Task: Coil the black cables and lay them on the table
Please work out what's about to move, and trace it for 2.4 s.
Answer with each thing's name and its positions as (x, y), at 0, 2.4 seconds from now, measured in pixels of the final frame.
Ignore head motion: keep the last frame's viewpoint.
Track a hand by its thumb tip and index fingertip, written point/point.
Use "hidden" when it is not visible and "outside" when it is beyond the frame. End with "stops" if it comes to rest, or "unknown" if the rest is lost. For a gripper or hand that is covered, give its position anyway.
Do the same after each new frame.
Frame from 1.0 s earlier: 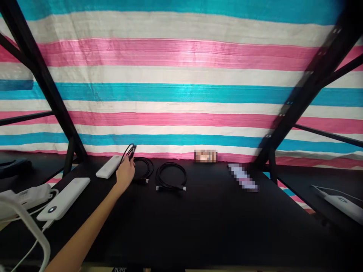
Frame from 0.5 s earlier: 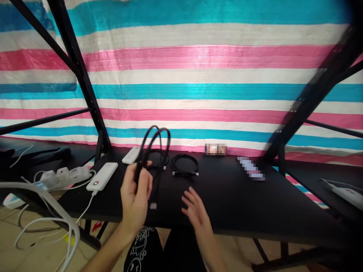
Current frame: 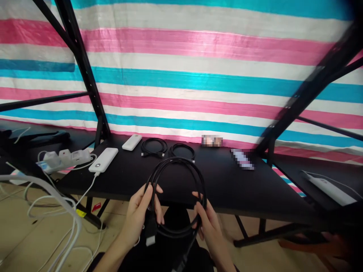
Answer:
black cable with silver plugs: (176, 198) (223, 238)
left hand: (153, 187)/(161, 188) (132, 190)/(141, 180)

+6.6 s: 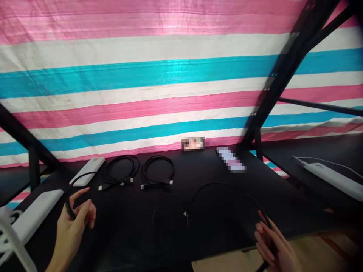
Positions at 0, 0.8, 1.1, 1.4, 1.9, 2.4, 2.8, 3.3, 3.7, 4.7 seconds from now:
black cable with silver plugs: (181, 215) (166, 235) (156, 238) (140, 247) outside hidden hidden outside outside outside
right hand: (262, 223)/(259, 215) (259, 242)/(266, 232) (242, 233)/(244, 215) (216, 239)/(220, 212) unknown

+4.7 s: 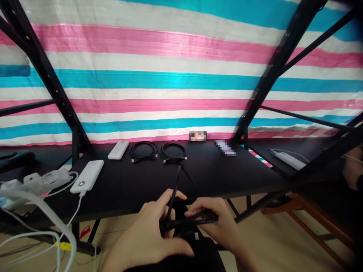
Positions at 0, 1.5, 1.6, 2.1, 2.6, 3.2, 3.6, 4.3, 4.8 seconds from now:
black cable with silver plugs: (183, 214) (209, 217) (207, 216) (196, 203) (190, 200) (186, 212) (179, 207) (187, 222) (185, 218)
left hand: (186, 231)/(181, 203) (156, 202)/(154, 190) (170, 218)/(165, 192) (147, 200)/(153, 194) (168, 191)/(170, 182) (164, 196)/(173, 191) (140, 197)/(150, 194) (123, 191)/(137, 189) (168, 207)/(166, 198)
right hand: (186, 214)/(189, 219) (245, 191)/(257, 215) (241, 191)/(253, 216) (228, 201)/(221, 203) (217, 186)/(209, 195) (205, 210)/(205, 220) (209, 203)/(203, 208) (217, 213)/(212, 213) (204, 211)/(208, 217)

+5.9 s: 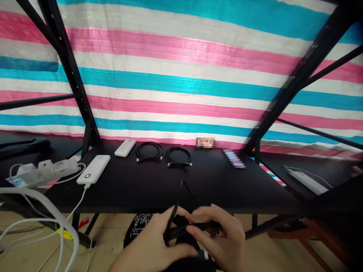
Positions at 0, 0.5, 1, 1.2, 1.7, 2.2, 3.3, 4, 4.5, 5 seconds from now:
black cable with silver plugs: (186, 223) (175, 229) (170, 223) (178, 210) (185, 199) (177, 210) (187, 216) (192, 223) (189, 216) (175, 212)
left hand: (190, 245)/(189, 224) (176, 234)/(177, 245) (165, 214)/(169, 212) (155, 199)/(155, 190) (172, 199)/(178, 194) (172, 211)/(166, 200) (175, 200)/(177, 204) (180, 224)/(190, 225) (185, 236)/(171, 261) (161, 194)/(151, 218)
right hand: (185, 227)/(194, 215) (166, 239)/(167, 208) (184, 208)/(199, 229) (200, 202)/(211, 220) (209, 202)/(205, 214) (191, 201)/(194, 208) (197, 218)/(199, 225) (194, 223)/(202, 192) (190, 221)/(198, 194) (183, 229)/(179, 213)

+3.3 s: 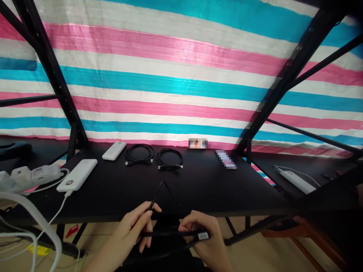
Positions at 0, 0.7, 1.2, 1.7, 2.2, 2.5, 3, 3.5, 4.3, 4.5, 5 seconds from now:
black cable with silver plugs: (169, 224) (172, 234) (169, 226) (155, 221) (161, 213) (173, 203) (174, 207) (176, 237) (169, 229) (155, 214) (137, 206)
left hand: (155, 208)/(160, 211) (160, 235)/(171, 235) (163, 250)/outside (139, 203)/(128, 230) (130, 220)/(125, 227) (150, 207)/(136, 212) (119, 182)/(127, 196) (117, 180)/(119, 183) (142, 192)/(148, 192) (115, 190)/(124, 187) (90, 190)/(105, 185)
right hand: (180, 226)/(181, 234) (174, 233)/(184, 199) (170, 231)/(179, 201) (163, 240)/(161, 222) (204, 207)/(187, 191) (228, 199)/(202, 189) (305, 225)/(279, 216) (302, 229)/(281, 227) (199, 211)/(192, 217) (183, 223)/(179, 230) (135, 246)/(134, 229)

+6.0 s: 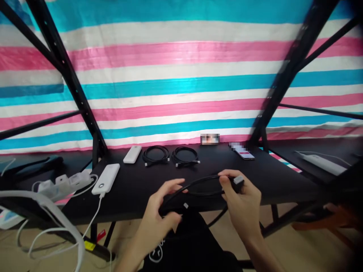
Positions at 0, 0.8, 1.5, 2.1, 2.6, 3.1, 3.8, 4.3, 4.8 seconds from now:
black cable with silver plugs: (196, 198) (193, 159) (181, 135) (181, 131) (185, 127) (180, 137) (177, 142) (190, 136) (188, 143)
left hand: (181, 206)/(181, 180) (184, 148)/(181, 155) (175, 128)/(174, 125) (171, 122)/(172, 119) (174, 122)/(168, 114) (172, 134)/(169, 142) (170, 139)/(165, 152) (168, 138)/(164, 151) (178, 140)/(175, 146)
right hand: (220, 175)/(218, 179) (214, 150)/(213, 146) (189, 120)/(190, 122) (185, 122)/(185, 117) (200, 110)/(195, 115) (200, 111)/(194, 116) (203, 111)/(197, 116) (219, 109)/(212, 112) (208, 119)/(206, 121)

